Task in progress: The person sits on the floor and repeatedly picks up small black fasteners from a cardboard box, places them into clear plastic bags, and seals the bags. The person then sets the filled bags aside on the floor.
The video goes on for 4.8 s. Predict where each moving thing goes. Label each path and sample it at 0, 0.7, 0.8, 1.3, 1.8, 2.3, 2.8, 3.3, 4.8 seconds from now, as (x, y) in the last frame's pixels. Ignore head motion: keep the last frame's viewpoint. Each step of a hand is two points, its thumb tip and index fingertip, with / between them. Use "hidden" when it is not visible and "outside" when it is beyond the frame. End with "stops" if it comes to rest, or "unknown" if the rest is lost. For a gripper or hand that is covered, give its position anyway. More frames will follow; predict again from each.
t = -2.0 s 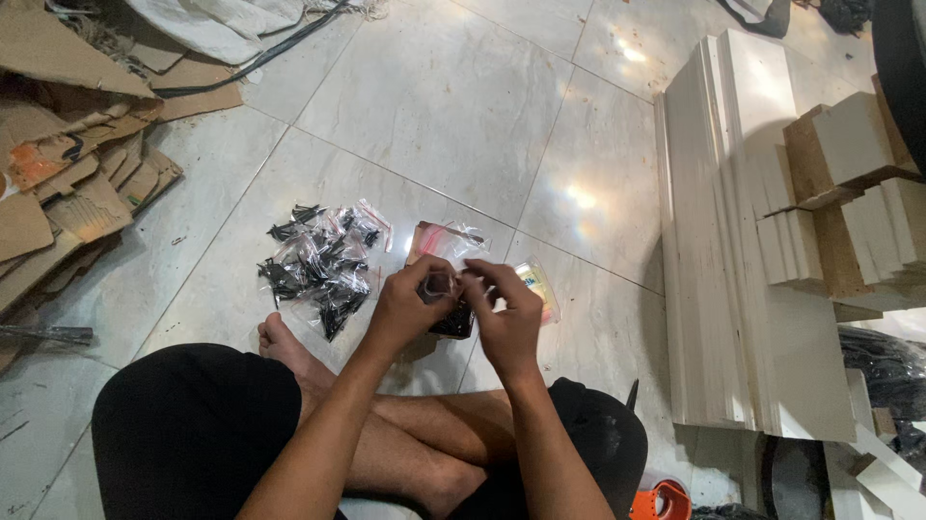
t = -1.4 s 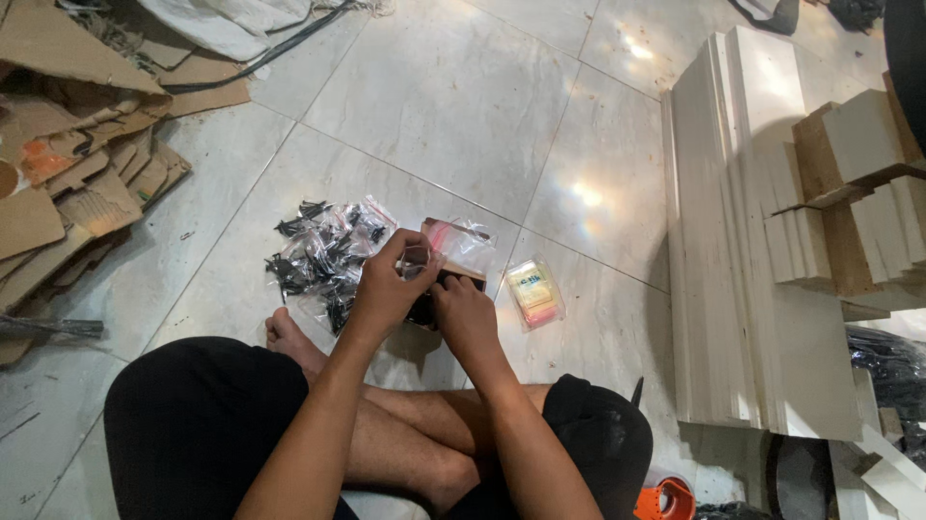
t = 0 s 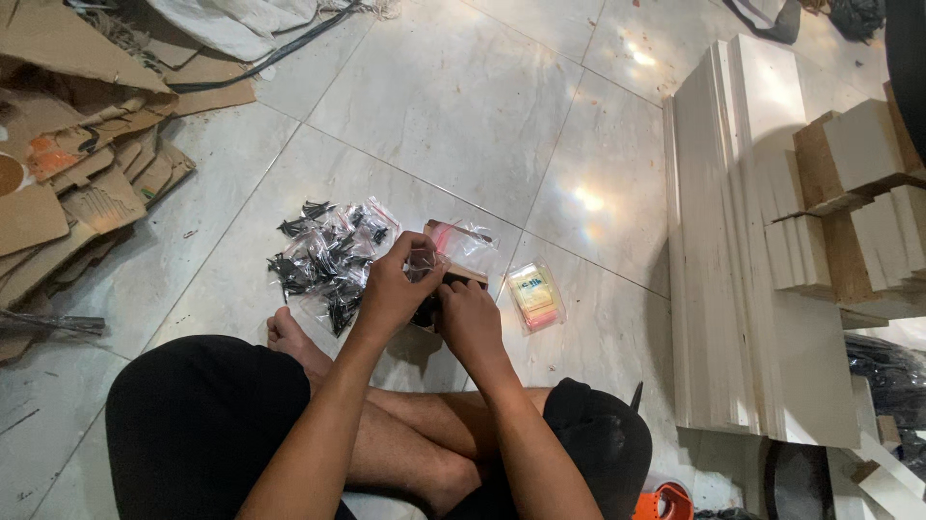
small clear zip bag: (418, 266) (422, 268) (424, 268) (440, 281) (449, 283) (446, 282) (424, 267) (438, 279) (453, 287)
left hand: (445, 270)/(435, 252) (446, 275)/(439, 254) (447, 276)/(440, 255) (462, 290)/(459, 270) (470, 299)/(466, 278) (467, 297)/(462, 279) (450, 271)/(437, 258) (465, 291)/(455, 272) (452, 268)/(454, 271)
right hand: (441, 313)/(442, 295) (440, 309)/(438, 303) (440, 307)/(441, 304) (485, 269)/(494, 256) (476, 275)/(482, 264) (467, 271)/(480, 254) (445, 309)/(443, 302) (505, 260)/(505, 262) (464, 275)/(464, 275)

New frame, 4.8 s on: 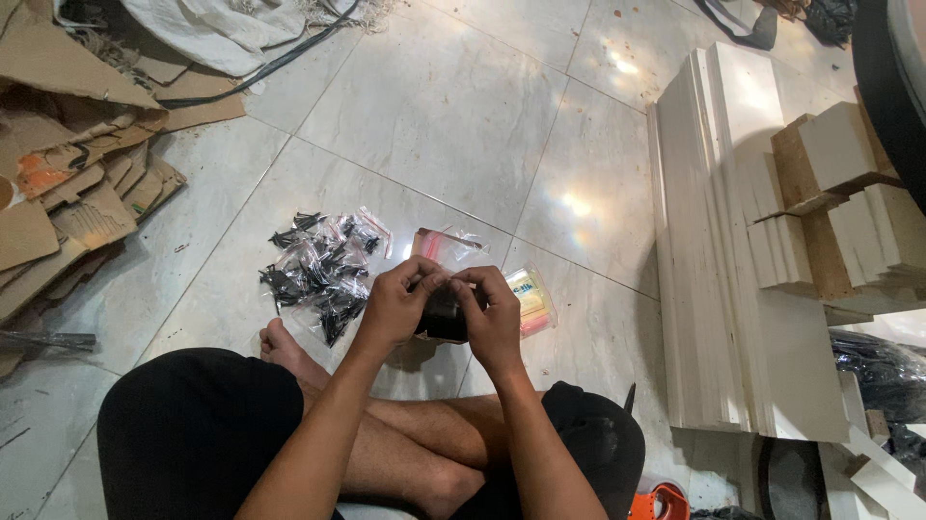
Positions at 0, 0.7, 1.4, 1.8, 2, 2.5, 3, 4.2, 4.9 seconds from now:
small clear zip bag: (443, 293) (443, 292) (446, 292) (445, 290) (445, 292) (448, 293) (452, 295) (332, 262) (332, 262)
left hand: (442, 274)/(444, 277) (443, 272)/(445, 271) (445, 273)/(447, 277) (440, 271)/(443, 275) (443, 273)/(445, 278) (441, 273)/(445, 277) (451, 285)/(446, 278) (402, 260)/(392, 247) (405, 261)/(401, 254)
right hand: (454, 280)/(453, 281) (458, 279)/(457, 279) (457, 281)/(459, 282) (449, 281)/(455, 278) (452, 280)/(454, 279) (455, 282)/(457, 284) (462, 285)/(463, 287) (481, 262)/(503, 246) (491, 264)/(490, 258)

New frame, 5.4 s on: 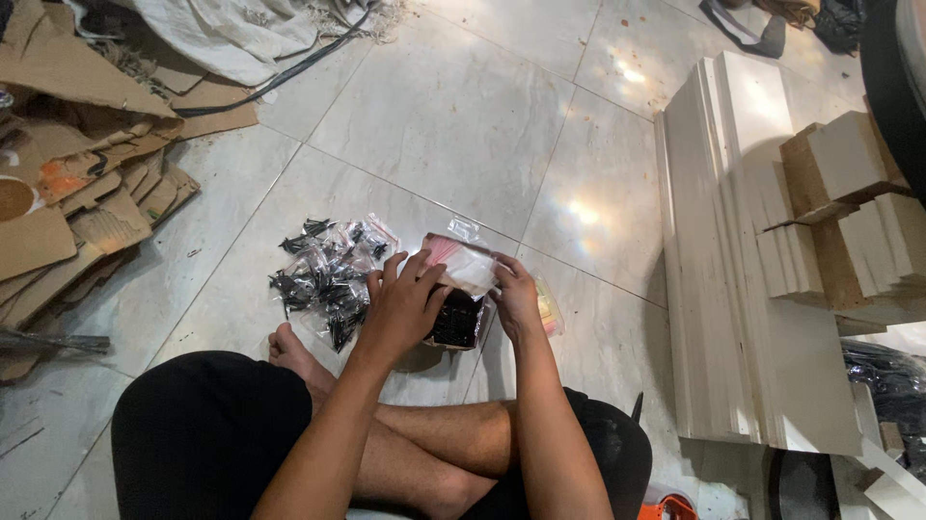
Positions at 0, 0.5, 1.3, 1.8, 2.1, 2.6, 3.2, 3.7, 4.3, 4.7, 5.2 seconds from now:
small clear zip bag: (466, 270) (525, 277) (463, 302) (451, 292) (449, 287) (452, 291) (445, 289) (455, 289) (456, 293) (453, 298) (419, 273)
left hand: (446, 291)/(444, 269) (453, 299)/(451, 280) (458, 273)/(457, 277) (449, 286)/(447, 289) (445, 274)/(449, 267) (446, 279)/(446, 271) (439, 285)/(438, 280) (438, 294)/(432, 295) (455, 308)/(467, 279) (453, 306)/(465, 275) (427, 280)/(431, 263)
right hand: (489, 264)/(493, 254) (545, 251)/(544, 247) (452, 293)/(469, 296) (444, 296)/(464, 301) (443, 289)/(453, 287) (459, 282)/(461, 280) (446, 286)/(453, 278) (473, 280)/(473, 282) (466, 289)/(471, 273) (460, 288)/(465, 285) (452, 317)/(450, 306)

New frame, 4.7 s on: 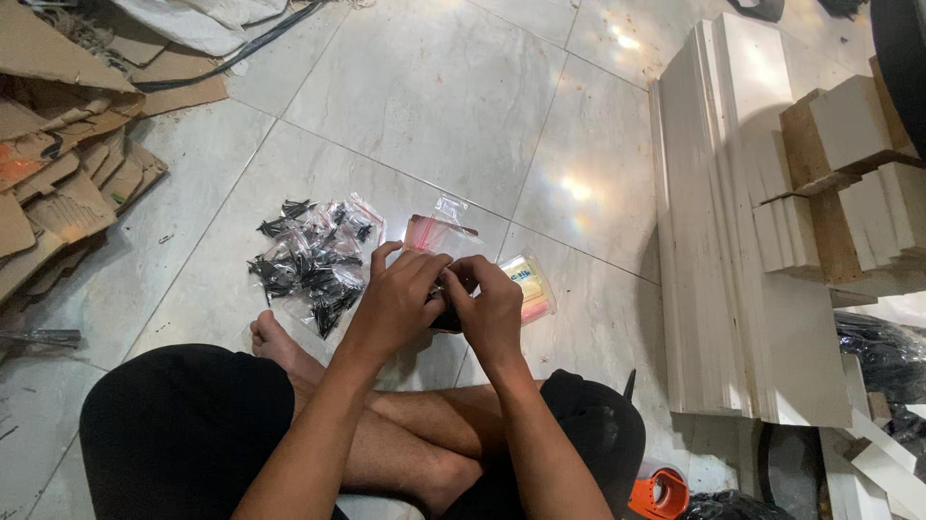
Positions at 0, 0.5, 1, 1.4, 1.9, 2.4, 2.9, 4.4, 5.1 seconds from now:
small clear zip bag: (438, 285) (402, 259) (403, 259) (405, 263) (407, 262) (405, 261) (405, 261) (426, 272) (405, 262)
left hand: (439, 293)/(450, 260) (411, 266)/(414, 248) (418, 272)/(416, 254) (425, 276)/(419, 257) (425, 274)/(420, 258) (423, 273)/(418, 252) (423, 275)/(418, 253) (439, 287)/(439, 267) (424, 276)/(417, 250)
right hand: (445, 274)/(450, 271) (438, 304)/(436, 292) (424, 306)/(421, 295) (424, 305)/(423, 302) (414, 313)/(415, 296) (431, 303)/(425, 295) (424, 302)/(422, 297) (459, 260)/(466, 239) (434, 303)/(429, 297)

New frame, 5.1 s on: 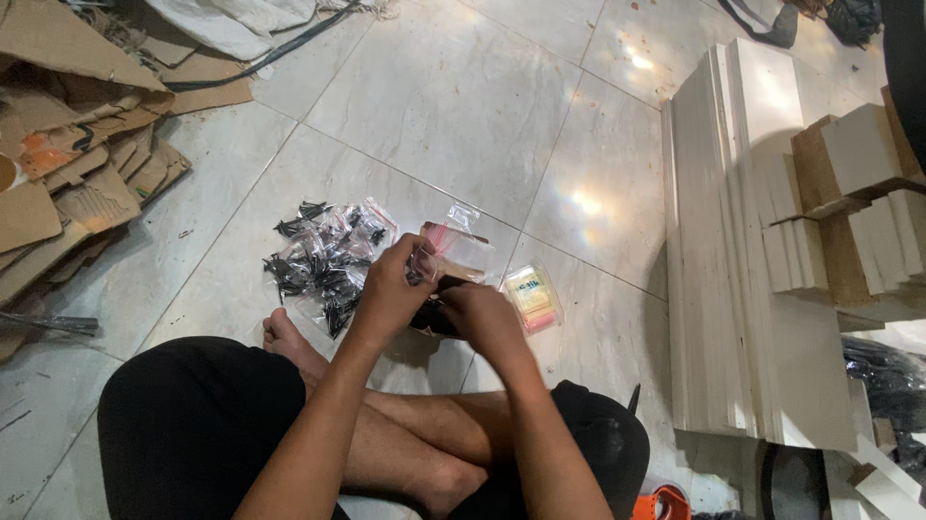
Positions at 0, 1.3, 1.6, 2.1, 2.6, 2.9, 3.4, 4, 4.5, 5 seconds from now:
small clear zip bag: (420, 266) (417, 267) (415, 267) (418, 267) (432, 279) (426, 273) (419, 268) (427, 275) (442, 282) (446, 286)
black screw: hidden hidden hidden (469, 256) (444, 273) hidden hidden hidden hidden hidden
black screw: hidden hidden hidden hidden hidden hidden hidden (466, 255) (450, 269) hidden
left hand: (437, 281)/(433, 255) (437, 276)/(432, 252) (437, 277)/(430, 253) (439, 277)/(433, 254) (444, 288)/(449, 262) (443, 285)/(443, 258) (433, 275)/(432, 248) (442, 283)/(442, 257) (448, 295)/(458, 264) (459, 299)/(465, 269)
right hand: (445, 308)/(441, 302) (438, 295)/(431, 288) (435, 311)/(428, 304) (473, 264)/(465, 242) (444, 280)/(440, 266) (475, 259)/(472, 251) (434, 314)/(428, 306) (463, 268)/(466, 237) (451, 266)/(458, 255) (458, 267)/(464, 256)

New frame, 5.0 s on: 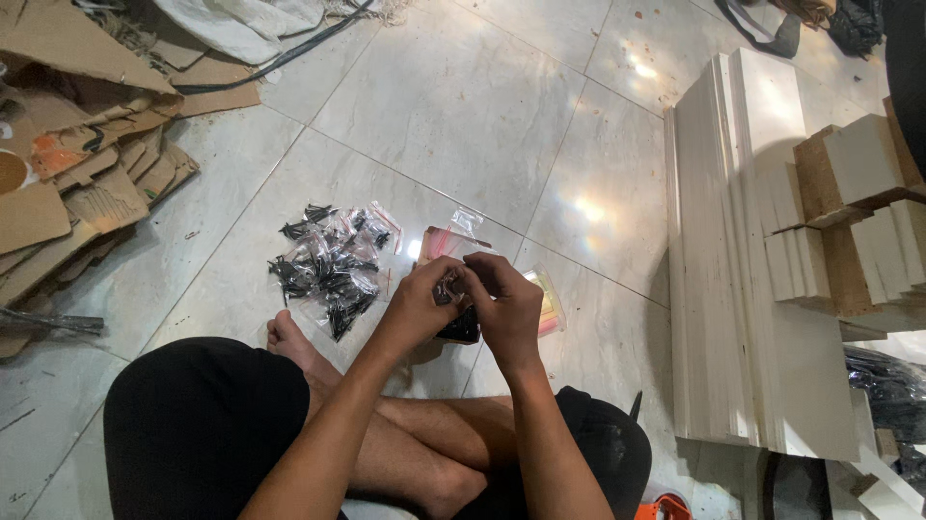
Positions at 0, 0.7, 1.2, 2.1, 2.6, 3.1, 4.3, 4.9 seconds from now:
small clear zip bag: (450, 289) (423, 263) (427, 275) (424, 273) (425, 273) (432, 275) (430, 275) (432, 282)
left hand: (463, 302)/(469, 273) (445, 263)/(438, 249) (445, 278)/(454, 264) (450, 275)/(442, 265) (449, 275)/(441, 265) (455, 284)/(448, 269) (454, 283)/(451, 262) (443, 284)/(450, 264)
right hand: (462, 270)/(469, 259) (446, 310)/(439, 304) (454, 318)/(443, 313) (446, 318)/(444, 306) (447, 321)/(437, 314) (479, 269)/(481, 260) (439, 309)/(439, 305) (433, 320)/(431, 304)

